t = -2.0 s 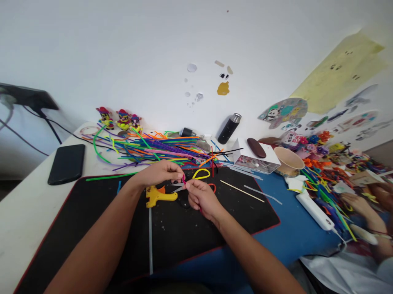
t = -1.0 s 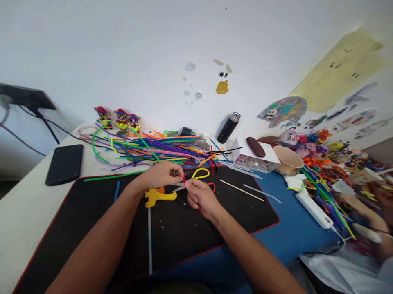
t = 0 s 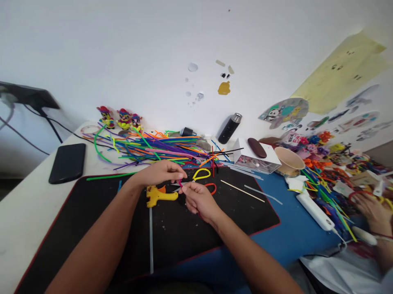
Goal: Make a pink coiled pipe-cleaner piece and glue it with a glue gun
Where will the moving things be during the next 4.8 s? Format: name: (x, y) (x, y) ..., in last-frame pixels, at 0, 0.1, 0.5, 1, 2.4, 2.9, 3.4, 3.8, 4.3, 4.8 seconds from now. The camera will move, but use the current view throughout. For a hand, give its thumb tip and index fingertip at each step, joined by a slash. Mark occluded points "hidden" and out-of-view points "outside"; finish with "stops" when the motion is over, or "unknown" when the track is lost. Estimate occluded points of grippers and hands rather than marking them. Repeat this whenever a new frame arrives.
magenta pipe cleaner: (181, 185) (181, 185) (184, 181) (201, 214) (198, 216) (197, 210) (187, 195) (182, 184) (180, 184) (171, 180)
left hand: (185, 178)/(184, 181) (185, 179)/(183, 181) (188, 175)/(182, 178) (190, 177)/(184, 180) (187, 176)/(189, 172) (189, 175)/(186, 175) (190, 163)/(186, 164) (181, 155)/(180, 156) (176, 153)/(177, 154) (158, 141)/(155, 142)
right hand: (182, 186)/(180, 193) (182, 186)/(180, 193) (186, 183)/(183, 190) (183, 181)/(182, 187) (185, 179)/(181, 187) (185, 178)/(180, 188) (184, 174)/(172, 185) (179, 181)/(169, 191) (178, 187)/(166, 197) (175, 193)/(163, 204)

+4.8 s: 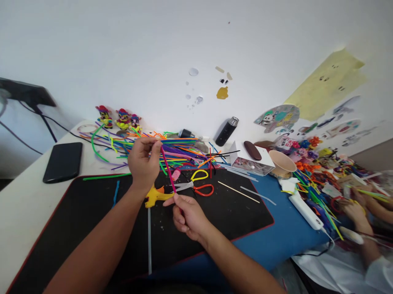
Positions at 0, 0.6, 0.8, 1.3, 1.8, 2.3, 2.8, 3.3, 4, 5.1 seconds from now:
magenta pipe cleaner: (171, 180) (152, 171) (168, 186) (183, 196) (179, 198) (176, 195) (172, 191) (171, 189) (163, 181) (168, 220)
left hand: (160, 141)/(157, 142) (144, 130)/(136, 135) (174, 146)/(168, 147) (190, 163)/(187, 163) (190, 165)/(189, 165) (189, 161)/(186, 162) (184, 158)/(182, 159) (180, 154)/(177, 157) (166, 144)/(161, 146) (194, 169)/(193, 162)
right hand: (175, 192)/(163, 203) (176, 193)/(170, 202) (184, 179)/(178, 187) (185, 167)/(185, 177) (184, 172)/(181, 183) (173, 182)/(170, 196) (166, 191)/(164, 208) (162, 199)/(161, 217) (157, 207)/(156, 228) (196, 168)/(194, 174)

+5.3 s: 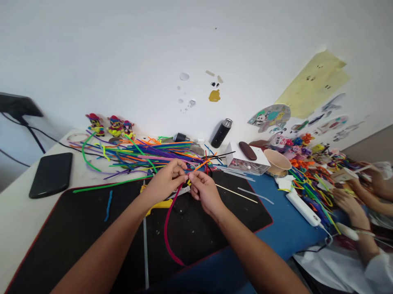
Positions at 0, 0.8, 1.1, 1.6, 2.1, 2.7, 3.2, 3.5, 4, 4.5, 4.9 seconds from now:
magenta pipe cleaner: (166, 226) (166, 226) (165, 223) (166, 204) (173, 187) (187, 171) (193, 165) (197, 162) (200, 147) (182, 221) (182, 224)
left hand: (188, 177)/(186, 171) (191, 180)/(191, 172) (190, 181)/(192, 172) (189, 179)/(191, 171) (188, 178)/(188, 172) (187, 178)/(186, 172) (184, 179)/(185, 174) (185, 178)/(185, 174) (181, 180)/(184, 173) (191, 175)/(191, 181) (190, 177)/(188, 186)
right hand: (189, 174)/(189, 179) (187, 172)/(188, 178) (188, 170)/(189, 176) (191, 165)/(192, 171) (197, 158)/(197, 164) (206, 152)/(205, 157) (215, 144)/(214, 150) (220, 142)/(218, 148) (230, 136)/(227, 143) (192, 166)/(196, 172) (185, 170)/(187, 175)

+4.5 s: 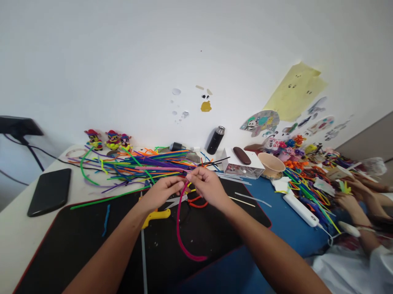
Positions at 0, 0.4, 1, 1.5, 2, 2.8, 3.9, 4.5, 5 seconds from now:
magenta pipe cleaner: (178, 229) (179, 232) (165, 228) (160, 221) (179, 231) (173, 210) (196, 215) (190, 215) (191, 213)
left hand: (186, 183)/(187, 189) (185, 185)/(184, 194) (186, 185)/(184, 193) (186, 187)/(183, 194) (189, 189)/(186, 195) (188, 194)/(190, 196) (188, 188)/(185, 197) stops
right hand: (186, 174)/(190, 180) (180, 178)/(183, 184) (184, 180)/(184, 183) (182, 184)/(181, 188) (186, 183)/(184, 186) (195, 172)/(193, 175) (184, 184)/(183, 186) stops

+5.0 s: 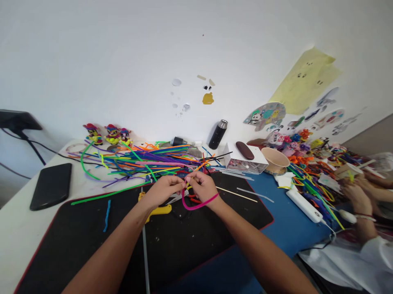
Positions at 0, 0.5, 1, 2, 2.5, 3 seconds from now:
magenta pipe cleaner: (192, 208) (191, 204) (158, 159) (164, 156) (143, 147) (159, 160)
yellow glue gun: (154, 212) (154, 212) (154, 212) (144, 211) (148, 208) (183, 182)
left hand: (188, 185)/(184, 191) (183, 183)/(180, 189) (158, 163)/(156, 169) (159, 163)/(157, 166) (145, 157)/(144, 163) (154, 162)/(152, 167)
right hand: (185, 177)/(186, 181) (180, 177)/(182, 181) (178, 183)/(180, 188) (153, 223)/(154, 202) (155, 218)/(156, 206) (181, 184)/(179, 190)

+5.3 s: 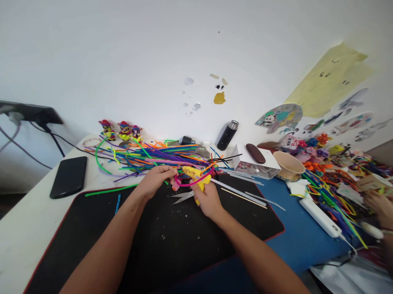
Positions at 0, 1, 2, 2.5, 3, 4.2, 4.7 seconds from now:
magenta pipe cleaner: (191, 184) (192, 183) (192, 184) (192, 185) (192, 185) (162, 146) (178, 162)
yellow glue gun: (198, 177) (198, 177) (198, 177) (198, 177) (197, 178) hidden (168, 193)
left hand: (180, 170)/(174, 182) (179, 170)/(173, 181) (179, 170)/(172, 181) (179, 170)/(173, 182) (180, 170)/(173, 182) (151, 152)/(147, 160) (159, 155)/(156, 164)

